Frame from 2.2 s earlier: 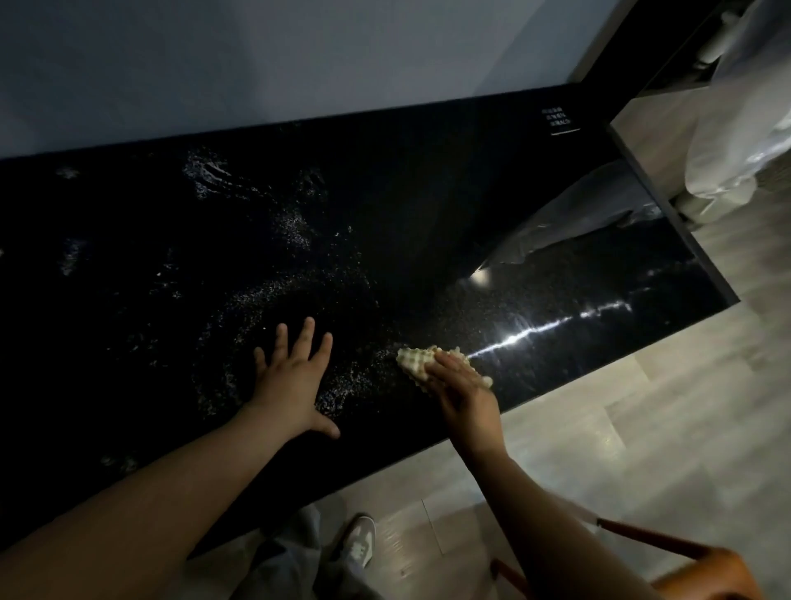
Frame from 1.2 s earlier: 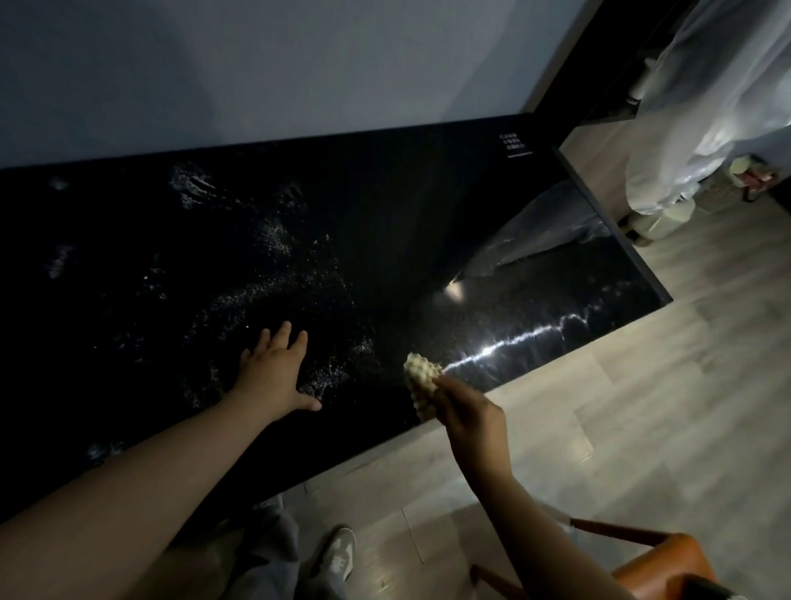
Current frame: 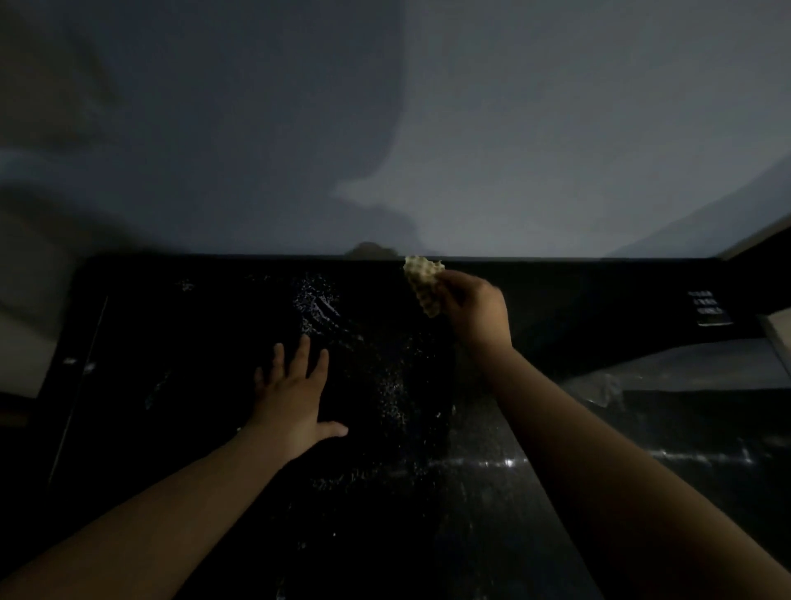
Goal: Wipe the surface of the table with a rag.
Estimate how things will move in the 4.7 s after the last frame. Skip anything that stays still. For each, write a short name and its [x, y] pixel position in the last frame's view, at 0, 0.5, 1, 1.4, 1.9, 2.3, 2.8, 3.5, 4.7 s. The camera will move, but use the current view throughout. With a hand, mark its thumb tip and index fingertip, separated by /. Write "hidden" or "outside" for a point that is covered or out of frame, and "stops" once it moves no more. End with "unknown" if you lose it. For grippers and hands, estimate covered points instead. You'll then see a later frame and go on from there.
yellow checkered rag: [424, 282] [400, 260] [405, 280] [412, 306] [420, 349] [425, 381] [432, 419] [443, 488] outside
left hand: [351, 422]/[324, 344] [351, 422]/[325, 342] [352, 422]/[325, 343] [351, 423]/[325, 342] [351, 423]/[326, 343] [363, 504]/[348, 397] [346, 554]/[344, 418] [345, 554]/[345, 418] outside/[349, 594]
right hand: [441, 288]/[438, 275] [407, 259]/[404, 248] [405, 291]/[402, 278] [408, 318]/[406, 303] [416, 363]/[412, 345] [422, 395]/[418, 374] [427, 436]/[424, 412] [435, 507]/[434, 478] outside

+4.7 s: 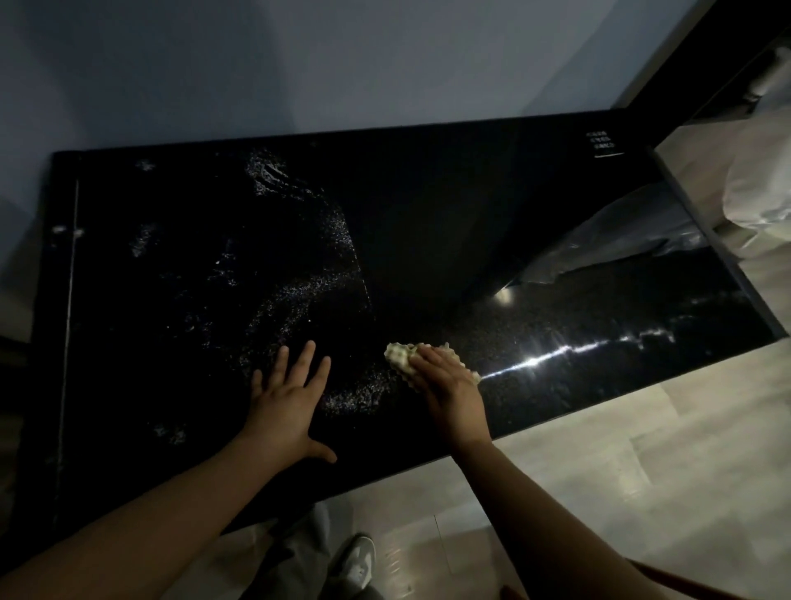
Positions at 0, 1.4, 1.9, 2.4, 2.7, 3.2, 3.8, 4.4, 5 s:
yellow checkered rag: [419, 362] [451, 472] [356, 357] [329, 228] [317, 156] [294, 118] [286, 128] [301, 150] [312, 176]
left hand: [340, 455]/[327, 350] [324, 481]/[290, 392] [236, 395]/[212, 329] [228, 304]/[201, 254] [241, 251]/[214, 214] [271, 230]/[232, 178] [272, 241]/[232, 185] stops
right hand: [413, 378]/[409, 357] [464, 482]/[456, 457] [374, 364]/[368, 350] [344, 230]/[345, 219] [332, 156]/[333, 147] [306, 116]/[305, 113] [290, 134]/[291, 129] [299, 161]/[296, 151] [307, 187]/[303, 176]

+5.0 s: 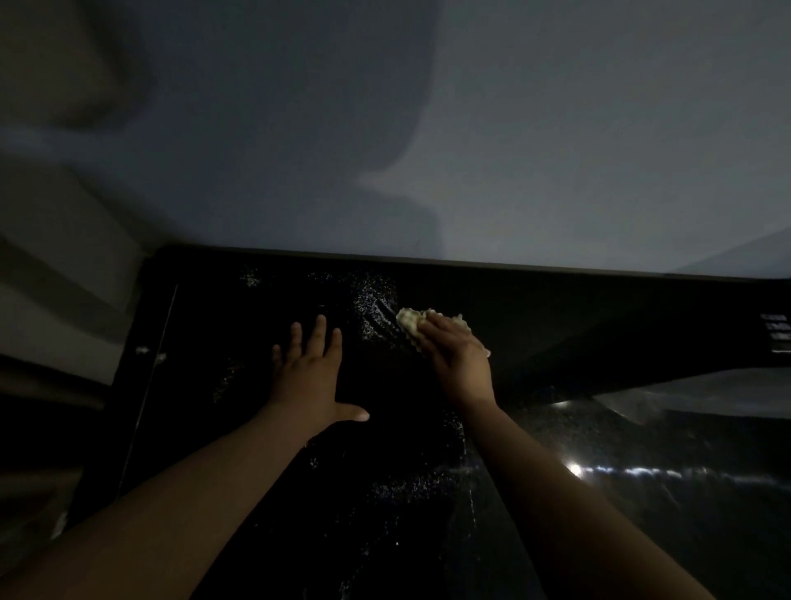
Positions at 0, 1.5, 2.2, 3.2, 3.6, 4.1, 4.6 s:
yellow checkered rag: [429, 328] [447, 469] [453, 546] outside outside outside outside
left hand: [370, 410]/[336, 323] [357, 599]/[346, 456] outside/[325, 526] outside/[312, 542] outside outside outside
right hand: [421, 341]/[418, 323] [436, 485]/[434, 456] [442, 565]/[441, 531] outside outside outside outside

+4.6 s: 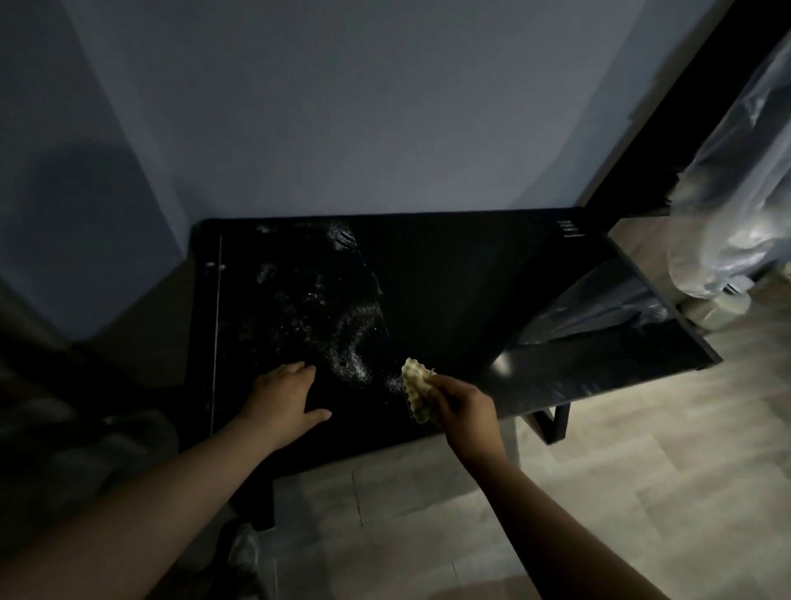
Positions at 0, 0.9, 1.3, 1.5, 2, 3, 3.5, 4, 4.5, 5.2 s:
yellow checkered rag: [418, 388] [350, 268] [350, 221] [341, 214] [333, 215] [347, 251] [353, 270] [361, 293] [366, 317] [376, 357]
left hand: [334, 408]/[315, 357] [287, 289]/[279, 260] [313, 265]/[299, 239] [316, 267]/[303, 239] [317, 277]/[302, 243] [318, 276]/[304, 242] [320, 323]/[314, 278] [312, 353]/[312, 297] [313, 357]/[314, 302] [306, 396]/[318, 334]
right hand: [430, 391]/[423, 378] [358, 272]/[361, 263] [359, 222]/[360, 218] [349, 216]/[349, 211] [335, 220]/[334, 214] [346, 258]/[343, 250] [351, 278]/[349, 267] [357, 302]/[357, 291] [362, 327]/[365, 313] [372, 371]/[375, 353]

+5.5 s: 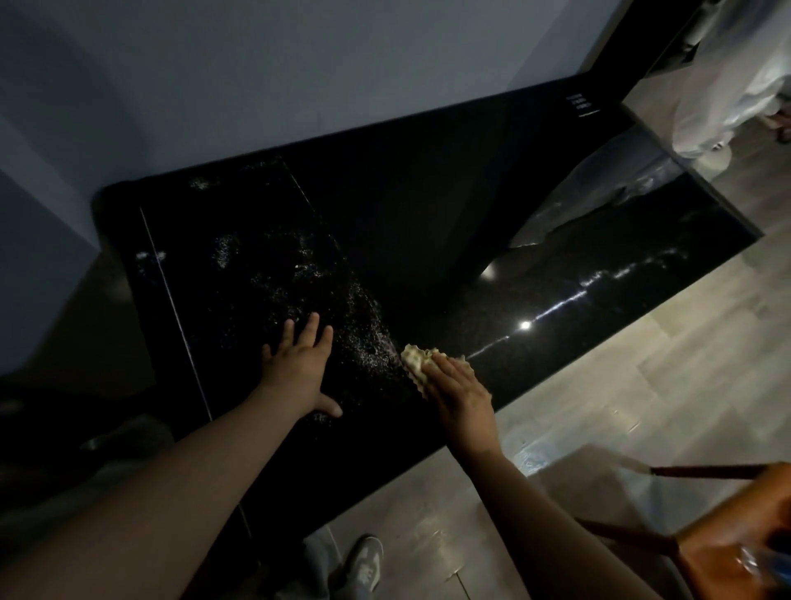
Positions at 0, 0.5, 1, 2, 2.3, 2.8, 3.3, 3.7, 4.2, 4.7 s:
yellow checkered rag: [428, 367] [457, 436] [475, 435] [306, 223] [275, 171] [265, 143] [259, 149] [266, 162] [260, 134] [268, 149]
left hand: [341, 408]/[328, 321] [385, 439]/[356, 356] [381, 453]/[344, 370] [232, 273]/[223, 219] [228, 244]/[220, 193] [231, 237]/[220, 189] [228, 235]/[220, 188] [230, 236]/[219, 188] [220, 229]/[221, 187] [230, 235]/[221, 186]
right hand: [428, 388]/[426, 360] [466, 452]/[457, 443] [489, 460]/[482, 428] [312, 240]/[317, 218] [281, 185]/[284, 168] [268, 152]/[270, 143] [259, 161]/[265, 146] [265, 175]/[272, 158] [264, 137]/[268, 128] [267, 160]/[272, 141]

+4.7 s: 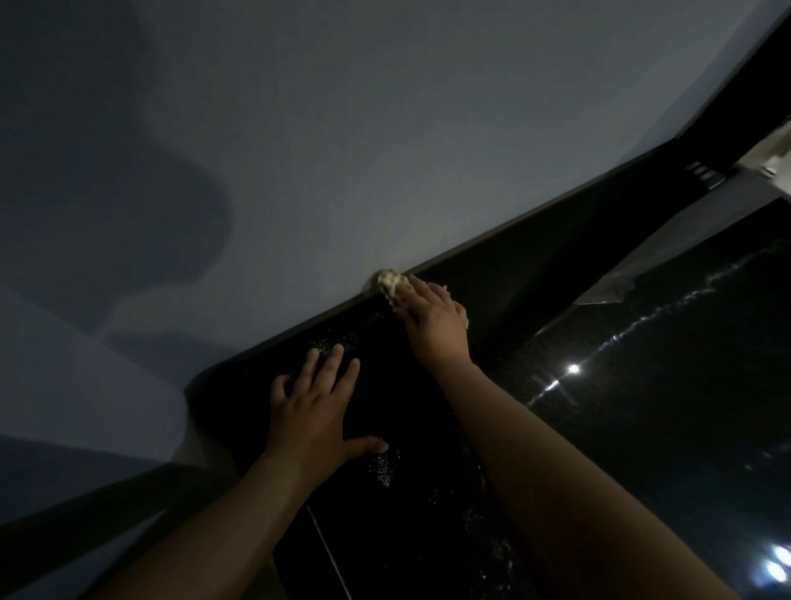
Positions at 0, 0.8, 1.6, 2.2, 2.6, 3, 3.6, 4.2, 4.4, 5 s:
yellow checkered rag: [399, 291] [442, 348] [509, 429] [576, 503] [610, 547] outside outside outside outside [465, 412]
left hand: [394, 439]/[355, 352] [390, 436]/[355, 352] outside/[461, 470] outside/[476, 496] outside/[478, 497] outside/[558, 595] outside outside outside [371, 532]/[337, 444]
right hand: [401, 306]/[401, 278] [440, 368]/[437, 335] [504, 456]/[501, 416] [572, 535]/[566, 484] [608, 582]/[601, 526] outside/[647, 594] outside outside outside [479, 444]/[480, 399]

